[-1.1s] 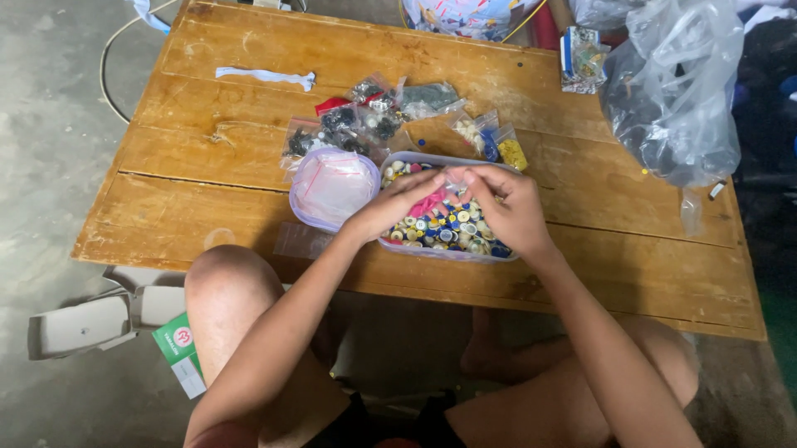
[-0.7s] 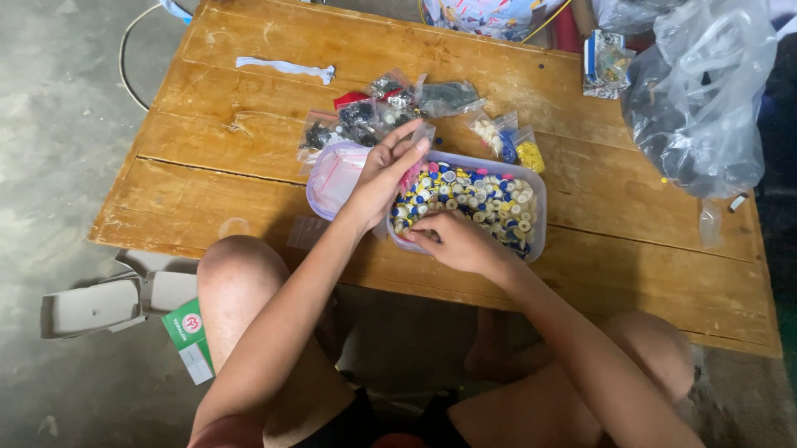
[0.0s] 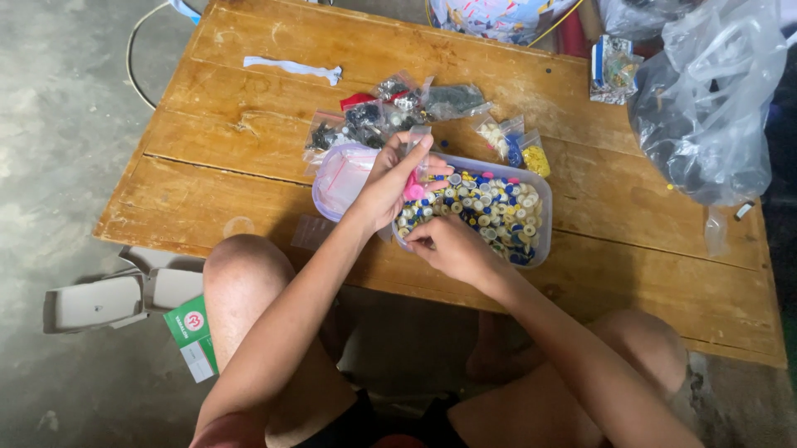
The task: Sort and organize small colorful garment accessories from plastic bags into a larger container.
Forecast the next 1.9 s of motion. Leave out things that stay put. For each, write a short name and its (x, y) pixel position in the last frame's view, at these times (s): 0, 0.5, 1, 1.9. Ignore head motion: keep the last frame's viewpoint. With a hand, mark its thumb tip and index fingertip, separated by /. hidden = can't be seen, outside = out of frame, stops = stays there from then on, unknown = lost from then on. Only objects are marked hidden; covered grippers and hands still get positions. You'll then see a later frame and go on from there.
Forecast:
small clear zip bag of pink buttons: (416, 174) (420, 173) (418, 168) (440, 191)
left hand: (430, 137)/(426, 138) (430, 137)/(431, 138) (393, 129)/(431, 129) (451, 161)/(460, 157)
right hand: (410, 246)/(404, 242) (414, 251)/(409, 241) (458, 192)/(452, 182) (467, 175)/(461, 161)

